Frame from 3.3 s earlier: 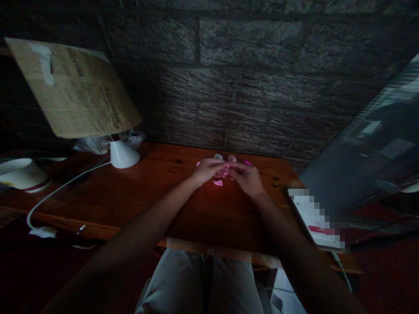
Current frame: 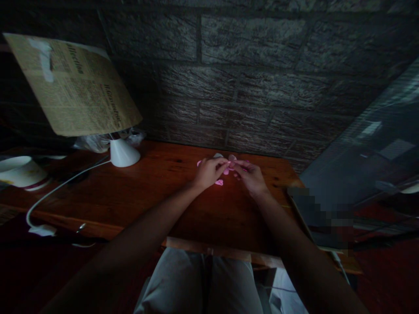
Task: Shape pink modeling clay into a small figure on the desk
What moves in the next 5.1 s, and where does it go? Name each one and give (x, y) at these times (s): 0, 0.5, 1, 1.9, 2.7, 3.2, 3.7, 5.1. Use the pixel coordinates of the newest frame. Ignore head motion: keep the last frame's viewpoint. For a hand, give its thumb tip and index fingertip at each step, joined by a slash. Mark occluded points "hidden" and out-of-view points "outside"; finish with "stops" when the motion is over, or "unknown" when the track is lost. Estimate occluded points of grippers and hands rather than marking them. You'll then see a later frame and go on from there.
right hand: (229, 163)/(228, 165) (228, 165)/(227, 167) (248, 176)/(253, 168) (237, 167)/(236, 165) (228, 167)/(225, 168) (230, 165)/(227, 166) (230, 164)/(228, 165) (232, 163)/(230, 164)

